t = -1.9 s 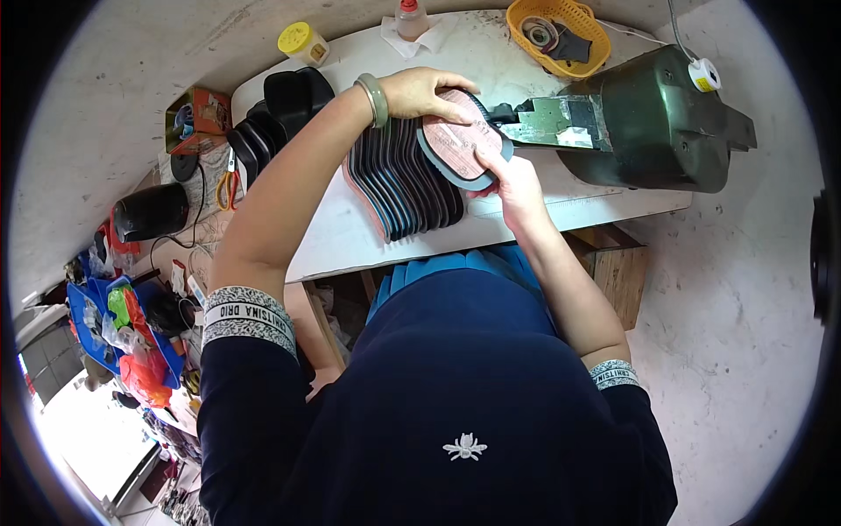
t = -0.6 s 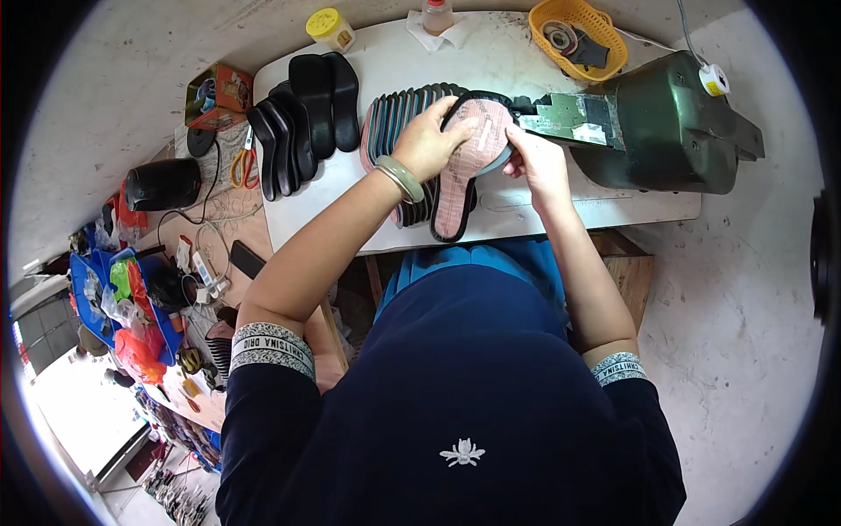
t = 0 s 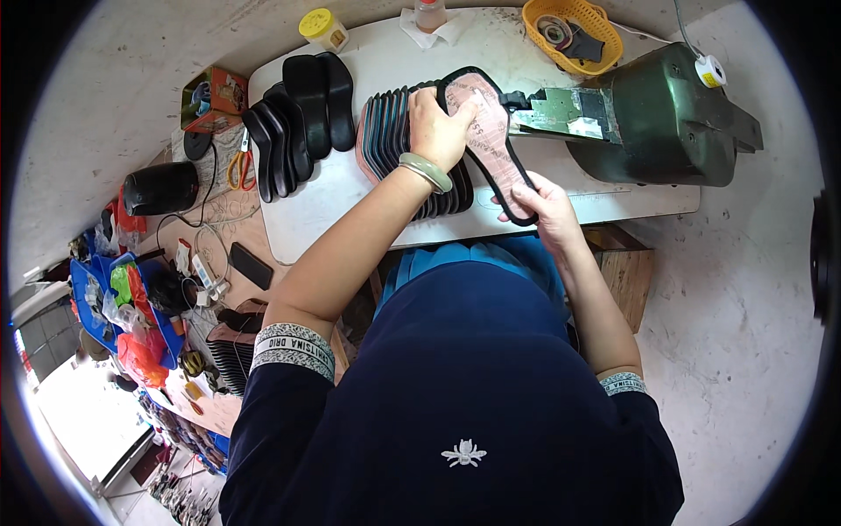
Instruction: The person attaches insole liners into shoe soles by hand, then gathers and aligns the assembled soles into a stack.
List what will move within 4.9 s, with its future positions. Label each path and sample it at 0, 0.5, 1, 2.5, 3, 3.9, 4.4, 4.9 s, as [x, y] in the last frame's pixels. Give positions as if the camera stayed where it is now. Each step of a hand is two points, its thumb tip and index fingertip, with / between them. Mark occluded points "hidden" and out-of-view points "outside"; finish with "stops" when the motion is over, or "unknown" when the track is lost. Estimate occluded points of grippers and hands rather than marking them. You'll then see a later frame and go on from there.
pink insole with black edging: [489, 142] [490, 117] [406, 95] [292, 93] stops
pink insole with black edging: [361, 147] [361, 147] [361, 147] [426, 143] [487, 118] [462, 89] [427, 152] [505, 168]
left hand: [472, 106]/[440, 93] [467, 75]/[450, 87] [426, 64]/[447, 71] [449, 151]/[458, 147] [475, 99]/[462, 94] [477, 94]/[479, 83] [479, 113]/[479, 100] [483, 106]/[464, 102]
right hand: [515, 189]/[503, 180] [527, 154]/[517, 151] [466, 136]/[460, 148] [453, 171]/[465, 140] [507, 156]/[523, 121] [492, 121]/[476, 140] [511, 127]/[493, 148] [497, 234]/[481, 240]

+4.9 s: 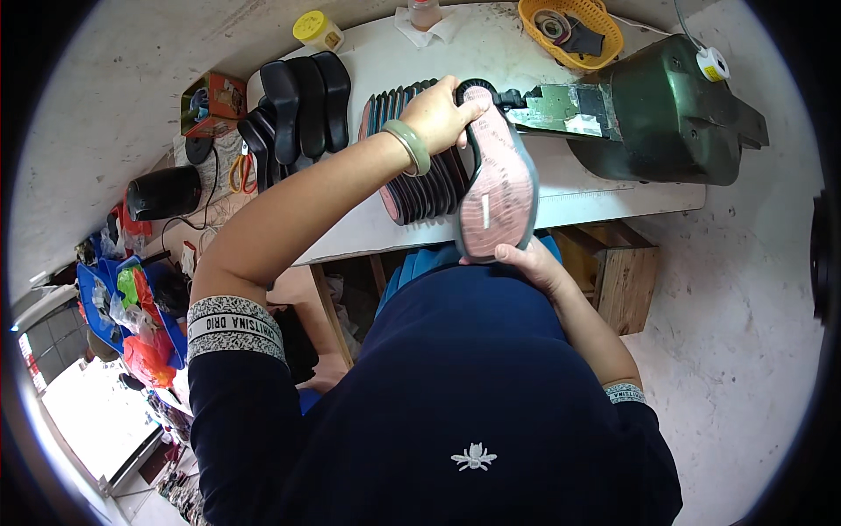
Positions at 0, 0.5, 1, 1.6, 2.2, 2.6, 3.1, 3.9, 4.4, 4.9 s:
pink insole with black edging: [497, 171] [485, 135] [469, 121] [462, 111] [443, 131] [446, 153] [476, 146] [485, 114] [278, 82] [273, 88]
pink insole with black edging: [358, 146] [358, 146] [358, 146] [358, 146] [358, 146] [358, 146] [358, 146] [358, 146] [358, 146] [351, 174]
left hand: [479, 105]/[461, 101] [464, 64]/[441, 67] [437, 50]/[419, 58] [463, 102]/[475, 89] [452, 112]/[457, 93] [456, 120]/[447, 98] [468, 110]/[437, 93] [463, 63]/[463, 75] [315, 88]/[279, 93] [384, 168]/[365, 160]
right hand: [495, 236]/[478, 242] [483, 204]/[469, 207] [485, 164]/[468, 167] [489, 126]/[476, 141] [490, 128]/[477, 146] [497, 118]/[486, 137] [485, 186]/[477, 185] [511, 147]/[507, 154] [403, 188]/[399, 187] [396, 176]/[398, 159]

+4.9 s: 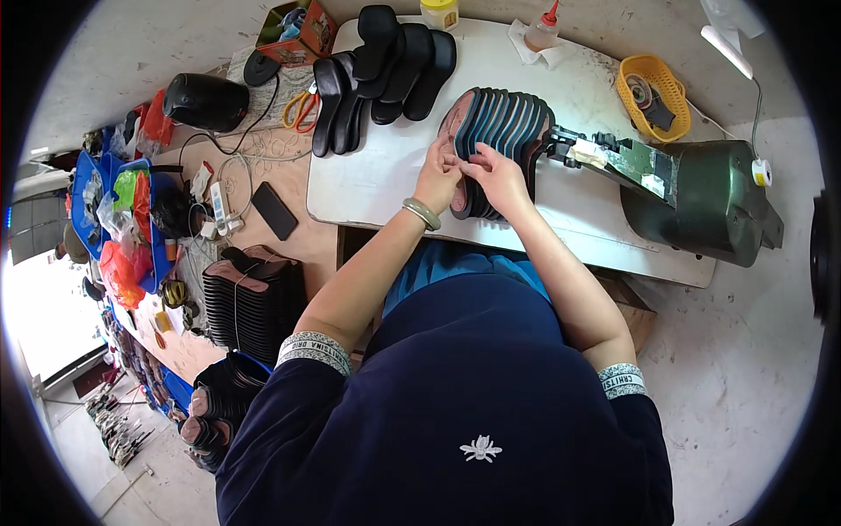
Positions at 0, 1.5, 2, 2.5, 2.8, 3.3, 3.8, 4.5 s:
pink insole with black edging: [451, 147] [584, 142] [597, 125] [548, 126] [523, 155] [579, 192] [571, 156] [556, 135]
left hand: [456, 157]/[434, 143] [561, 123]/[552, 120] [586, 93]/[567, 70] [569, 134]/[565, 124] [564, 136]/[562, 127] [575, 140]/[555, 131] [572, 93]/[545, 89] [567, 128]/[573, 119]
right hand: [471, 168]/[475, 153] [575, 182]/[590, 148] [577, 172]/[555, 174] [592, 154]/[573, 163] [592, 169]/[573, 177] [543, 253]/[531, 243] [552, 207]/[542, 199] [577, 156]/[562, 163]

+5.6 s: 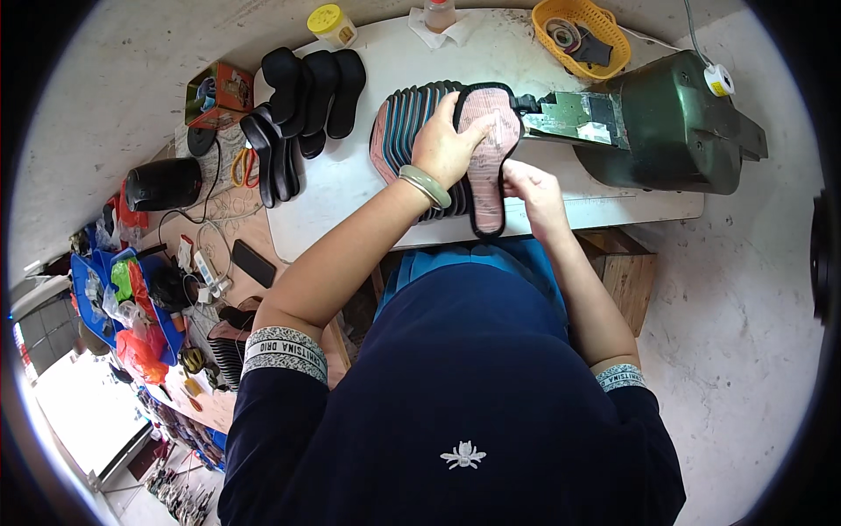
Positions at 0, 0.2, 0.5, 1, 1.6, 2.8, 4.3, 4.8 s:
pink insole with black edging: [488, 155] [492, 149] [503, 140] [476, 114] [316, 73] stops
pink insole with black edging: [377, 145] [377, 145] [377, 145] [377, 145] [377, 145] [459, 130] [437, 157] [512, 171]
left hand: [485, 123]/[455, 100] [484, 110]/[449, 92] [486, 92]/[453, 95] [450, 52]/[466, 59] [386, 118]/[353, 110] [458, 117]/[454, 110] [486, 114]/[485, 103] [492, 110]/[467, 105]
right hand: [506, 168]/[496, 167] [505, 194]/[495, 187] [531, 178]/[524, 167] [497, 145]/[487, 142] [432, 174]/[427, 170] [485, 174]/[495, 138] [512, 118]/[498, 136] [513, 220]/[496, 214]

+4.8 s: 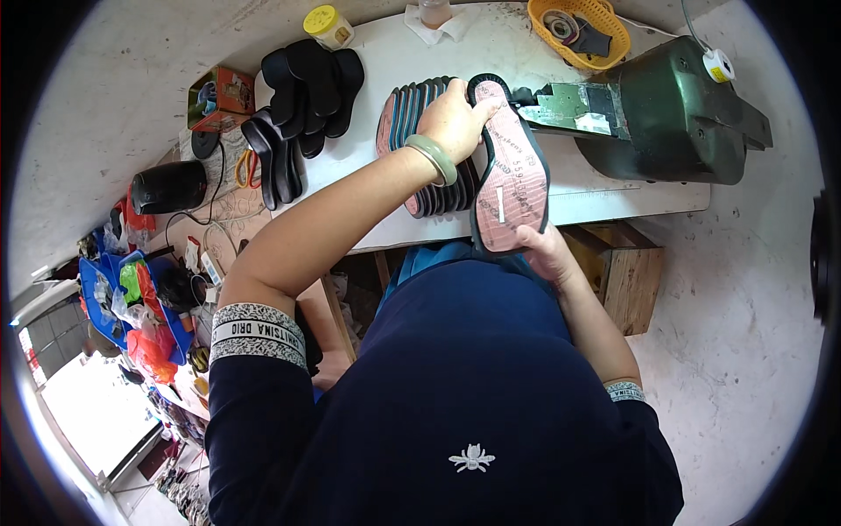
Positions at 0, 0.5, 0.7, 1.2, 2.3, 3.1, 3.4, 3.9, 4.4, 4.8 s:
pink insole with black edging: [507, 164] [493, 130] [484, 122] [482, 115] [477, 156] [502, 129] [501, 115] [318, 54] [263, 94] [263, 94]
pink insole with black edging: [385, 131] [385, 131] [385, 131] [385, 131] [385, 131] [385, 131] [385, 131] [385, 131] [363, 169] [374, 191]
left hand: [489, 104]/[465, 100] [471, 61]/[449, 67] [460, 54]/[441, 64] [491, 100]/[490, 86] [477, 121]/[461, 101] [476, 83]/[452, 89] [474, 65]/[472, 80] [349, 61]/[319, 65] [392, 152]/[377, 153] [396, 164]/[404, 160]
right hand: [512, 214]/[496, 208] [491, 190]/[478, 190] [494, 175]/[479, 181] [499, 134]/[486, 145] [514, 124]/[500, 135] [538, 167]/[529, 154] [533, 150]/[525, 144] [425, 164]/[418, 163] [421, 164]/[422, 153] [442, 173]/[436, 156]

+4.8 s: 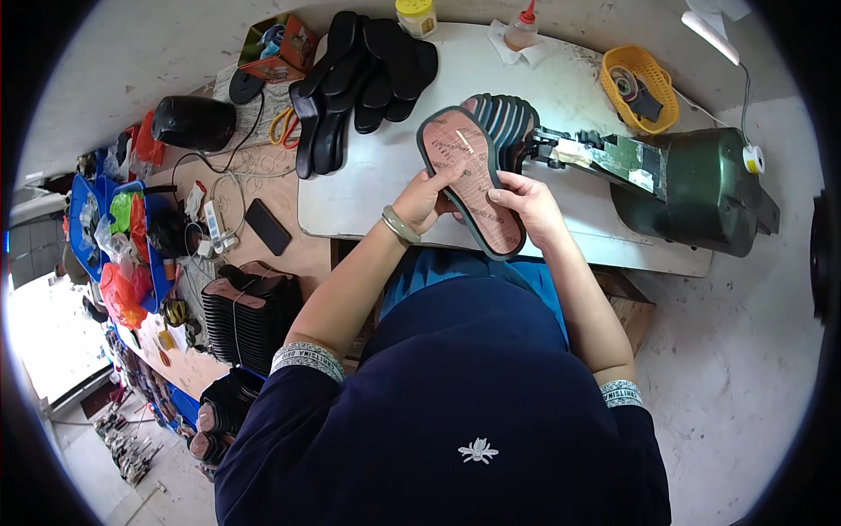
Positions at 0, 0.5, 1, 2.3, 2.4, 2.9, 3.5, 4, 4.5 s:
pink insole with black edging: [470, 181] [569, 153] [589, 145] [549, 177] [564, 188] [604, 193] [587, 146] [581, 135] [570, 141]
left hand: [455, 165]/[459, 163] [527, 150]/[532, 145] [554, 115]/[538, 118] [550, 139]/[552, 126] [554, 143]/[549, 128] [561, 127]/[531, 114] [532, 79]/[508, 79] [552, 127]/[558, 118] [535, 134]/[537, 121]
right hand: [498, 186]/[493, 170] [531, 199]/[551, 166] [591, 195]/[586, 186] [578, 151]/[562, 165] [578, 156]/[563, 171] [547, 250]/[533, 233] [546, 196]/[529, 195] [563, 161]/[544, 168] [571, 158]/[556, 167]

